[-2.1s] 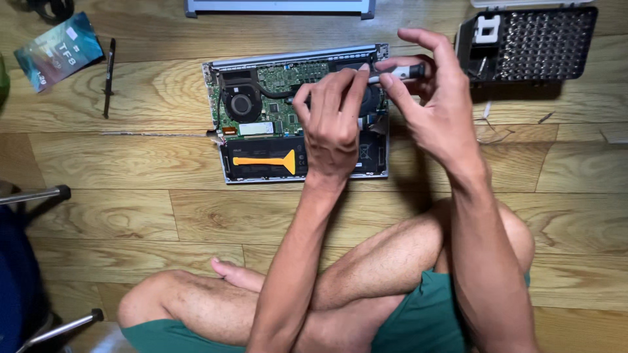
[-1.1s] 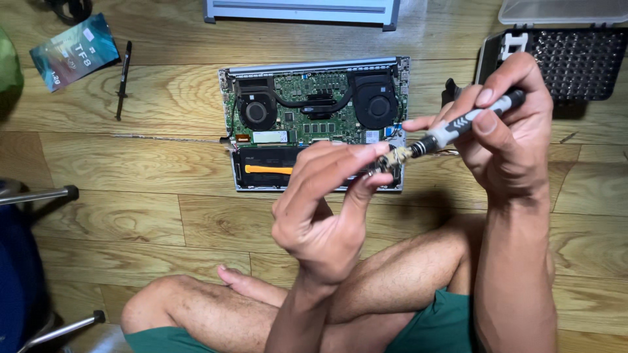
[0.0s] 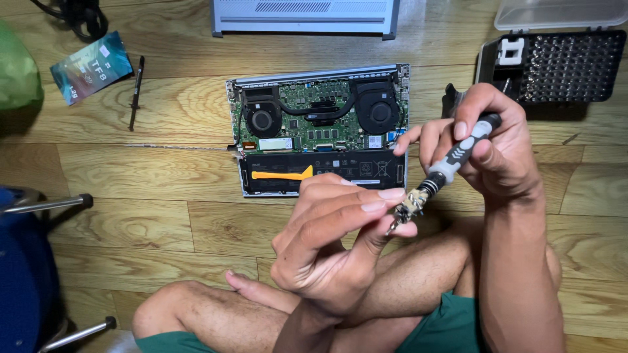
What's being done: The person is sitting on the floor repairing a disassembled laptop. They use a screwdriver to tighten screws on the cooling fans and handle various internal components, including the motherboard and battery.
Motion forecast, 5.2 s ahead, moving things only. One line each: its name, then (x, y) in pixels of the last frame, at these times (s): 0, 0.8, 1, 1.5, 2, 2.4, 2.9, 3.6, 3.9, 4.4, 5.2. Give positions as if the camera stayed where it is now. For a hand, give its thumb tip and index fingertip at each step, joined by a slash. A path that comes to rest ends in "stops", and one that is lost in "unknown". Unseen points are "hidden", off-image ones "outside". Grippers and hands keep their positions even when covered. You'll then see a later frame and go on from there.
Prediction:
black and grey precision screwdriver: (444, 170) (395, 146) (392, 147) (385, 148) (383, 148) (383, 147) (379, 145) (495, 66) (451, 68) (439, 78) (401, 79)
left hand: (389, 218)/(381, 210) (345, 160)/(334, 168) (340, 163)/(332, 167) (333, 168)/(323, 169) (344, 169)/(334, 167) (332, 163)/(324, 168) (331, 156)/(323, 160) (373, 135)/(358, 117) (407, 149)/(387, 109) (424, 141)/(404, 107) (405, 161)/(400, 118)
right hand: (480, 153)/(463, 132) (423, 163)/(414, 137) (420, 165)/(409, 138) (413, 168)/(403, 141) (412, 164)/(398, 135) (411, 162)/(399, 133) (401, 160)/(396, 133) (506, 63)/(528, 56) (443, 64)/(464, 52) (441, 70)/(461, 60) (399, 80)/(421, 78)

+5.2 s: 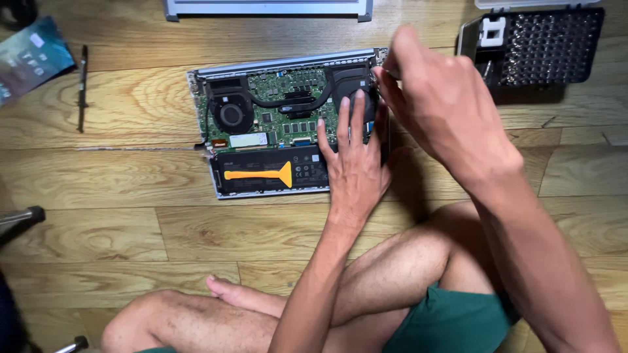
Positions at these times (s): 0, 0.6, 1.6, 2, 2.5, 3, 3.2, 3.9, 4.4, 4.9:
left hand: (388, 154)/(382, 109) (403, 176)/(367, 135) (409, 172)/(372, 129) (409, 172)/(372, 129) (409, 171)/(371, 129) (409, 169)/(372, 127) (408, 169)/(371, 127) (416, 171)/(377, 132) stops
right hand: (381, 68)/(404, 65) (351, 78)/(414, 62) (381, 56)/(398, 66) (389, 77)/(399, 64) (362, 65)/(404, 66) (384, 90)/(386, 64) (390, 74)/(395, 60) (379, 95)/(382, 70) (383, 69)/(396, 79) (377, 83)/(393, 68)

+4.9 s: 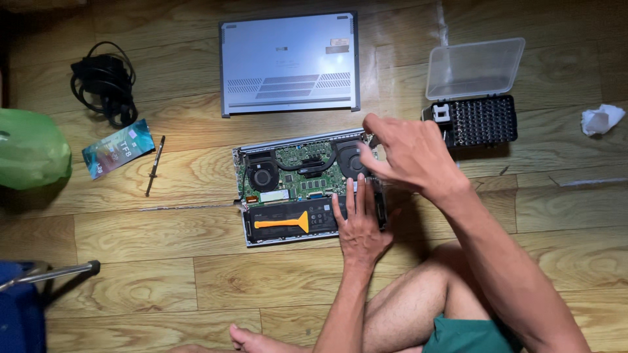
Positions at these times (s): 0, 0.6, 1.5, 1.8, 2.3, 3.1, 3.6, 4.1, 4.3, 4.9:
black and grey precision screwdriver: (371, 140) (371, 143) (417, 228) (407, 261) (385, 298) (392, 271) (404, 143) (391, 135) stops
left hand: (402, 209)/(369, 181) (401, 210)/(369, 181) (339, 260)/(329, 249) (326, 311)/(324, 311) outside (340, 326)/(348, 320) (346, 218)/(337, 210) (336, 179)/(328, 171) (332, 166)/(326, 162) (332, 159)/(328, 159)
right hand: (363, 146)/(373, 137) (370, 152)/(373, 137) (444, 230)/(448, 222) (432, 268)/(436, 257) (409, 313)/(415, 300) (410, 277)/(417, 267) (410, 149)/(418, 147) (390, 149)/(401, 138) stops

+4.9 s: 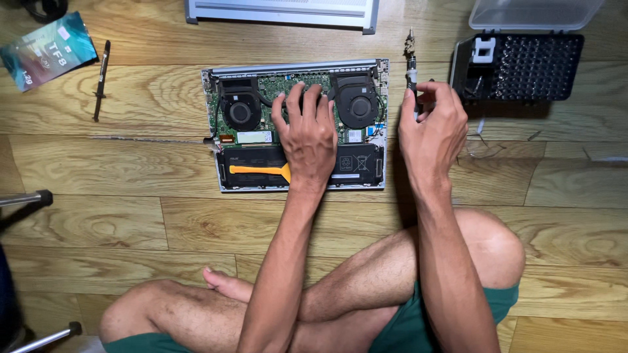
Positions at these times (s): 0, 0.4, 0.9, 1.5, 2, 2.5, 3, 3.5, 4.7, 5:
left hand: (330, 101)/(325, 101) (332, 100)/(323, 99) (332, 99)/(323, 98) (329, 101)/(321, 96) (332, 100)/(322, 99) (332, 100)/(323, 102) (332, 99)/(323, 101) (332, 100)/(324, 102) (339, 131)/(336, 131) (340, 130)/(338, 130)
right hand: (411, 94)/(419, 90) (404, 99)/(406, 95) (383, 105)/(388, 99) (376, 109)/(380, 98) (385, 108)/(383, 100) (389, 102)/(382, 96) (383, 103)/(386, 101) (387, 100)/(391, 103) (345, 130)/(349, 130) (343, 131)/(348, 131)

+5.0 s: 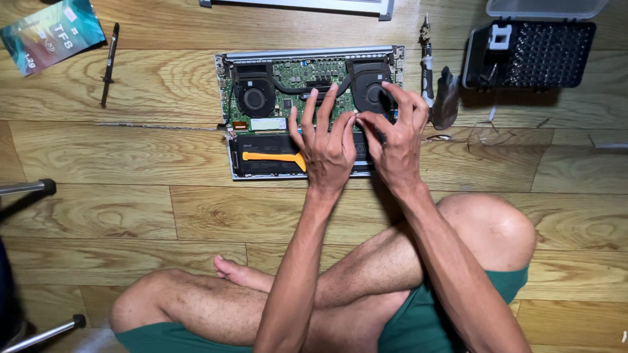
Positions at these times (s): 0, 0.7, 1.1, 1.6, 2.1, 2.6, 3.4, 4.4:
left hand: (355, 116)/(351, 117) (356, 115)/(350, 116) (354, 114)/(350, 115) (355, 116)/(350, 118) (354, 114)/(349, 117) (349, 118)/(350, 119) (362, 115)/(349, 115) (268, 90)/(223, 70)
right hand: (357, 117)/(361, 118) (357, 115)/(362, 115) (359, 113)/(359, 113) (357, 114)/(358, 112) (357, 116)/(358, 113) (373, 104)/(374, 101) (390, 107)/(386, 101) (361, 94)/(384, 65)

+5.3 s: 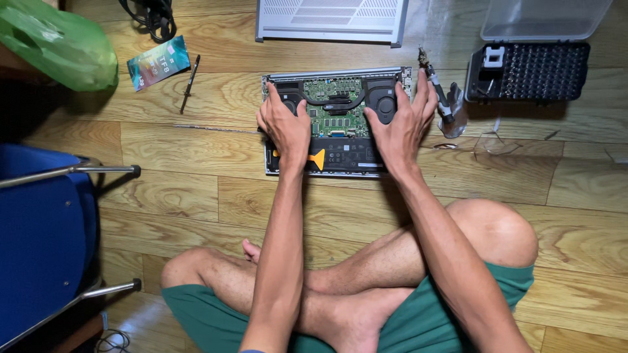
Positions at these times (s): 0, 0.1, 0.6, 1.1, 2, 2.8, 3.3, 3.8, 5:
left hand: (304, 105)/(268, 84) (305, 104)/(269, 84) (299, 100)/(265, 83) (287, 97)/(264, 84) (272, 104)/(265, 84) (266, 105)/(265, 81) (267, 109)/(263, 84) (277, 106)/(266, 82) (293, 128)/(278, 99)
right hand: (366, 109)/(395, 85) (367, 109)/(396, 84) (372, 107)/(397, 85) (384, 102)/(397, 86) (406, 102)/(396, 83) (398, 98)/(394, 84) (393, 100)/(396, 83) (389, 100)/(394, 82) (434, 92)/(441, 87)

